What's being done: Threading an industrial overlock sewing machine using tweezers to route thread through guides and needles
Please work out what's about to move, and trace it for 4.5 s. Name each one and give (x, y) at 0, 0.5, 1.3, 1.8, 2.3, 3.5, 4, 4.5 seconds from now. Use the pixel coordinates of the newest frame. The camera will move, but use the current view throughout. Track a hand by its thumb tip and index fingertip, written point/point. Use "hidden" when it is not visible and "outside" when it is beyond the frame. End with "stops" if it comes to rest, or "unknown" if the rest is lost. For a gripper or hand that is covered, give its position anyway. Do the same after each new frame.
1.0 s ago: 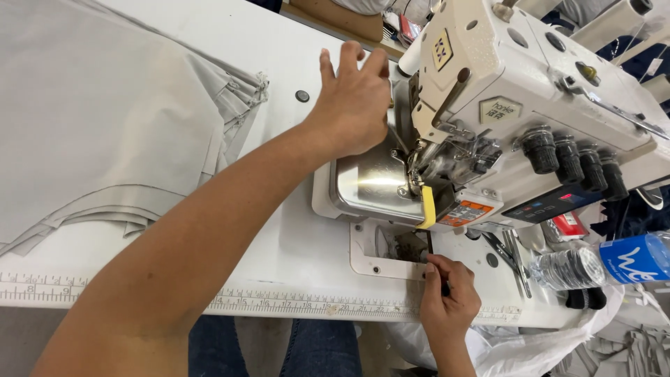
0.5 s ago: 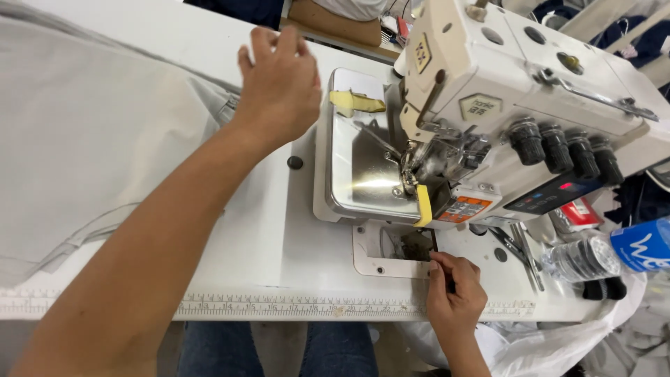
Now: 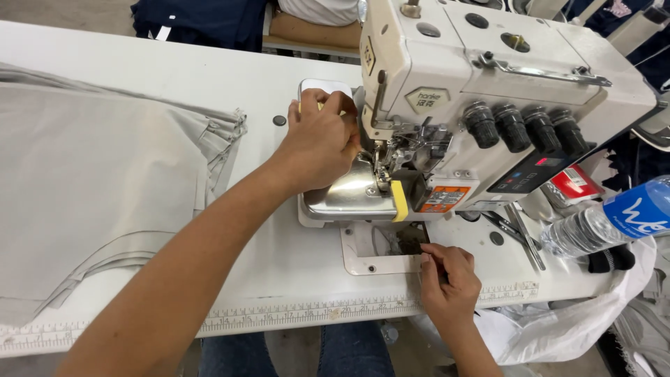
white thread chain: (366, 157) (348, 144) (340, 180) (330, 186) (340, 216) (364, 171) stops
black thread snips: (505, 226) (505, 226) (517, 229) (509, 244) (497, 265) (543, 260) hidden hidden
left hand: (357, 139)/(347, 155) (313, 124)/(317, 124) (296, 203)/(310, 209) (281, 243)/(291, 238) (314, 271)/(325, 274) unknown
right hand: (430, 257)/(423, 249) (432, 260)/(427, 253) (533, 254)/(534, 234) (518, 225)/(521, 217) (506, 282)/(505, 262) (545, 268)/(544, 259) unknown

